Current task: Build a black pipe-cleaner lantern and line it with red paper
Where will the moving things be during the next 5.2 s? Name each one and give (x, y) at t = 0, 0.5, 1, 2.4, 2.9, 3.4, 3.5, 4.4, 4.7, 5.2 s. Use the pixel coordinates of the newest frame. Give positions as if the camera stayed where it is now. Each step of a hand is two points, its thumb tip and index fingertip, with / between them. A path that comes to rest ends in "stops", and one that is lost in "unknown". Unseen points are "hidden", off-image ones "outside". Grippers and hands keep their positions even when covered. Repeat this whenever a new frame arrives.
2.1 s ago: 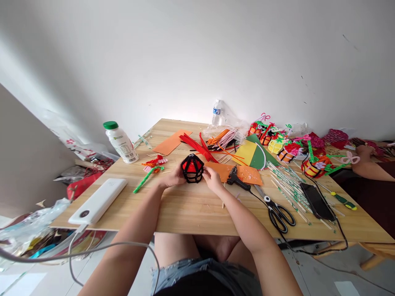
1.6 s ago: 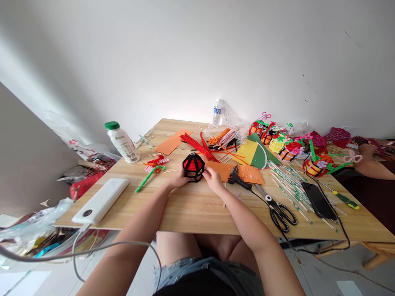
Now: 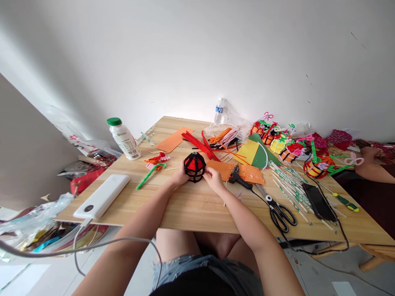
green paper sheet: (263, 153) (263, 153) (263, 153) (263, 153) (263, 153) (263, 153) (263, 153) (258, 144) stops
left hand: (196, 173)/(190, 158) (194, 174)/(188, 157) (194, 174)/(188, 157) (193, 175)/(189, 159) (189, 177)/(194, 159) (179, 157)/(177, 155) (178, 157)/(177, 156) (180, 159)/(178, 157) stops
right hand: (201, 173)/(200, 169) (200, 173)/(200, 169) (201, 174)/(199, 170) (203, 174)/(201, 172) (205, 175)/(203, 167) (263, 162)/(261, 161) (266, 171)/(263, 170) (263, 155)/(265, 157) (265, 154)/(268, 155) (265, 154)/(265, 157)

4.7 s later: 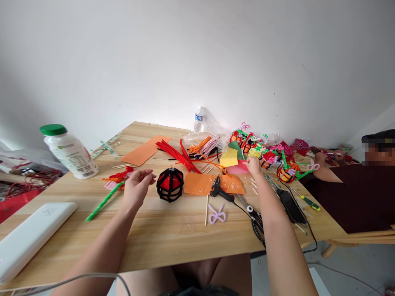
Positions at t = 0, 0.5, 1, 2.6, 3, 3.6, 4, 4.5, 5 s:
red paper sheet: (238, 168) (238, 168) (239, 166) (180, 253) (160, 261) (159, 257) (160, 256) (165, 258) (188, 222)
green paper sheet: (238, 152) (237, 151) (235, 149) (242, 161) stops
glue-stained orange paper: (214, 184) (214, 184) (214, 184) (214, 184) (214, 184) (219, 182) (228, 181) (236, 180) (231, 182)
black hot glue gun: (218, 190) (218, 190) (218, 190) (218, 190) (218, 190) (221, 187) (227, 185) (237, 184) (237, 187)
left hand: (153, 174)/(151, 172) (154, 175)/(152, 172) (155, 174)/(153, 172) (146, 222)/(151, 214) (122, 247)/(119, 256) (118, 247)/(115, 257) (119, 247)/(115, 259) (124, 248)/(122, 256) (158, 247)/(160, 239)
right hand: (244, 162)/(246, 163) (244, 162)/(244, 165) (248, 160)/(244, 159) outside (201, 208)/(192, 206) (213, 202)/(205, 197) (220, 198)/(213, 193) (234, 198)/(227, 194) (224, 252)/(215, 223)

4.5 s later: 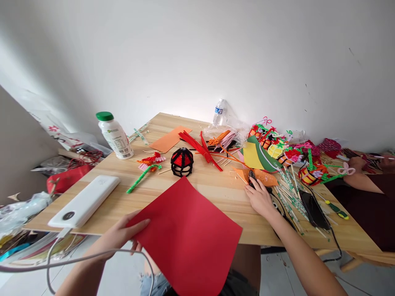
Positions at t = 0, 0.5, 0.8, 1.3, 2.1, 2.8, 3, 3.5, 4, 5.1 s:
red paper sheet: (187, 235) (208, 209) (208, 214) (210, 201) (206, 200) (206, 200) (206, 200) (206, 201) (232, 208) (197, 206)
left hand: (156, 220)/(154, 226) (183, 225)/(183, 219) (163, 245)/(171, 209) (176, 199)/(170, 209) (174, 196)/(169, 201) (174, 196)/(169, 200) (175, 196)/(169, 201) (175, 196)/(170, 201) (175, 197)/(170, 184) (172, 201)/(166, 210)
right hand: (250, 193)/(243, 189) (239, 242)/(231, 214) (242, 235)/(231, 232) (245, 200)/(245, 206) (240, 197)/(244, 201) (240, 196)/(244, 200) (240, 196)/(244, 199) (241, 196)/(244, 200) (270, 239)/(268, 234) (228, 198)/(229, 205)

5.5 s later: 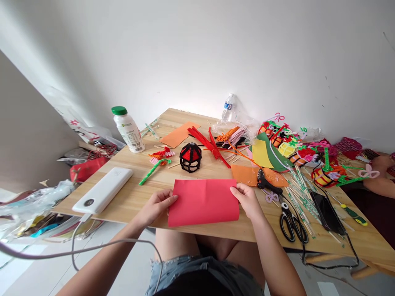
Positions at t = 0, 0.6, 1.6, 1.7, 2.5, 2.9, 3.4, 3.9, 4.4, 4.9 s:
red paper sheet: (205, 201) (205, 201) (217, 216) (217, 209) (217, 209) (217, 209) (217, 209) (217, 209) (215, 206) (214, 204)
red pipe cleaner: hidden hidden (216, 150) (215, 150) (209, 209) (229, 216) (224, 226) (254, 164) (213, 144) hidden
left hand: (179, 195)/(171, 203) (189, 176)/(188, 173) (201, 215)/(209, 196) (200, 208)/(205, 193) (195, 192)/(198, 188) (173, 217)/(165, 241) (182, 239)/(188, 255) (177, 246)/(192, 242) (185, 236)/(193, 224) (211, 240)/(223, 221)
right hand: (230, 188)/(229, 192) (230, 188)/(231, 193) (230, 165)/(229, 167) (223, 163)/(224, 162) (247, 205)/(244, 208) (262, 226)/(258, 226) (259, 228)/(255, 219) (272, 181)/(271, 184) (223, 150)/(223, 152) (240, 240)/(228, 242)

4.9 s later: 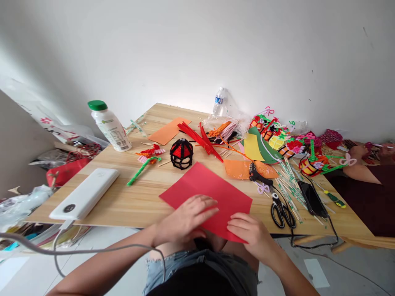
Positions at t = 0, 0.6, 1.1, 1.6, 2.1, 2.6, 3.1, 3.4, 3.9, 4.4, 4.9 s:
red paper sheet: (207, 199) (217, 193) (215, 191) (214, 191) (214, 198) stops
left hand: (206, 234)/(217, 214) (182, 191)/(180, 187) (180, 191)/(182, 191) (178, 189)/(181, 186) (179, 192)/(183, 190) (176, 195)/(178, 191) (175, 195)/(178, 191) (176, 194)/(178, 191) (176, 191)/(179, 187) (177, 194)/(178, 190) (175, 196)/(178, 190)
right hand: (234, 232)/(222, 235) (251, 199)/(251, 200) (250, 198)/(248, 196) (249, 194)/(245, 191) (248, 198)/(248, 196) (249, 197)/(245, 194) stops

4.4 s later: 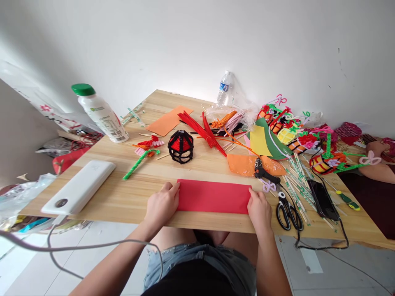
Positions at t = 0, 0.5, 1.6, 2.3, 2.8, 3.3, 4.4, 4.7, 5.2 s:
left hand: (177, 190)/(178, 185) (174, 192)/(178, 185) (201, 196)/(192, 185) (204, 203)/(198, 183) (204, 204)/(198, 183) (204, 203)/(198, 183) (204, 204)/(197, 184) (203, 204)/(197, 183) (212, 222)/(218, 212)
right hand: (253, 197)/(249, 189) (253, 197)/(250, 190) (254, 198)/(250, 190) (219, 195)/(221, 186) (257, 208)/(251, 194) (208, 220)/(206, 210) (218, 225)/(215, 214) (260, 223)/(256, 217) (228, 215)/(223, 206)

